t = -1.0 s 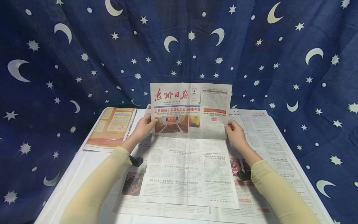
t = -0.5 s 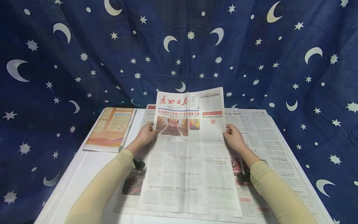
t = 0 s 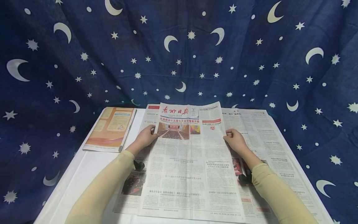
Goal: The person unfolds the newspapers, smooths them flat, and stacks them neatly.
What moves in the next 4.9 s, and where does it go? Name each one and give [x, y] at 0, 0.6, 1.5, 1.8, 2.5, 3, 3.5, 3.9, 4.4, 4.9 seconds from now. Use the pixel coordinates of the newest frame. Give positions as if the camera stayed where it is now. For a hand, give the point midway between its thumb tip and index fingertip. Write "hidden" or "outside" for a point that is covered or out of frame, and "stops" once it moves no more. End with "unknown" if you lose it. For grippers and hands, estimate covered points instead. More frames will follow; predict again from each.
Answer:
newspaper with red masthead: [190, 152] [191, 153] [195, 158] [196, 158] [193, 164] [196, 168] [205, 162] [202, 160] [195, 160] [196, 156]
left hand: [157, 131] [186, 145] [197, 159] [197, 158] [207, 135] [207, 137] [203, 137] [197, 132] [180, 126] [157, 115]
right hand: [227, 134] [228, 132] [226, 140] [224, 140] [220, 138] [219, 137] [220, 138] [225, 140] [231, 143] [251, 139]

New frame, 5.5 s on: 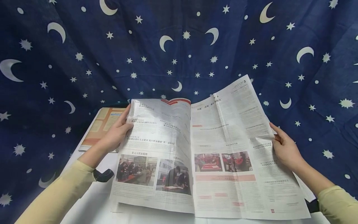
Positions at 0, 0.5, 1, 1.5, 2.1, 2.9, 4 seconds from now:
newspaper with red masthead: [193, 154] [201, 153] [203, 150] [204, 151] [203, 150] [200, 149] [209, 147]
left hand: [131, 113] [128, 128] [130, 138] [131, 139] [131, 138] [128, 139] [98, 136]
right hand: [275, 131] [283, 134] [285, 140] [285, 146] [285, 158] [286, 161] [217, 135]

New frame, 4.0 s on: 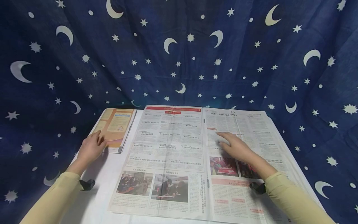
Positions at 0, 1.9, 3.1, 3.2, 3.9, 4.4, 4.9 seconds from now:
newspaper with orange advert page: [113, 129] hidden [158, 121] [163, 122] [198, 138] [199, 145] [199, 145]
right hand: [220, 138] [154, 140] [175, 125] [182, 125] [217, 139] [219, 146] [218, 145]

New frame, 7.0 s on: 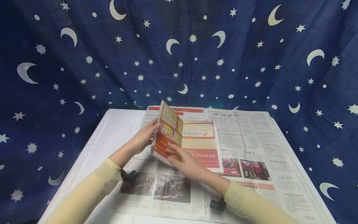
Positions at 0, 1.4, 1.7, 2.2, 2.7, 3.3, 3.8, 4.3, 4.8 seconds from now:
newspaper with orange advert page: [183, 140] [187, 148] [190, 149] [190, 150] [190, 150] [190, 150] [190, 150] stops
left hand: [159, 121] [152, 140] [154, 140] [155, 140] [155, 140] [155, 140] [155, 141] [160, 142] [159, 138]
right hand: [170, 151] [227, 145] [229, 146] [229, 147] [229, 147] [229, 147] [230, 147] [230, 148] [231, 145]

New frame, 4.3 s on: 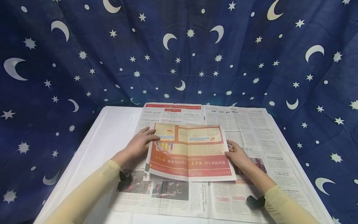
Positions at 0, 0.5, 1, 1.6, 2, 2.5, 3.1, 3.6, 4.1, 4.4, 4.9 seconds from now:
newspaper with orange advert page: [189, 152] [190, 151] [187, 144] [191, 142] [190, 142] [190, 148] [191, 152] [195, 157] [204, 164] [204, 164] [201, 160]
left hand: [157, 140] [157, 136] [156, 125] [157, 117] [158, 116] [158, 121] [158, 126] [197, 144] [208, 150] [208, 148] [208, 132]
right hand: [228, 146] [229, 142] [222, 132] [230, 124] [229, 130] [229, 131] [228, 136] [231, 130] [225, 131] [222, 130] [215, 129]

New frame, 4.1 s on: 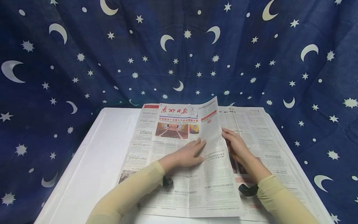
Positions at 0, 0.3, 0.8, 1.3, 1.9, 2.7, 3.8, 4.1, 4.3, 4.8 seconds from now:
newspaper with orange advert page: [202, 163] [203, 163] [199, 160] [198, 158] [196, 156] [195, 153] [195, 152] [198, 153] stops
left hand: [207, 149] [206, 148] [206, 131] [199, 124] [191, 122] [167, 112] [128, 117] [128, 126] [128, 129] [127, 134]
right hand: [223, 131] [219, 130] [213, 128] [204, 130] [202, 131] [235, 127] [273, 126] [277, 130] [279, 133] [284, 146]

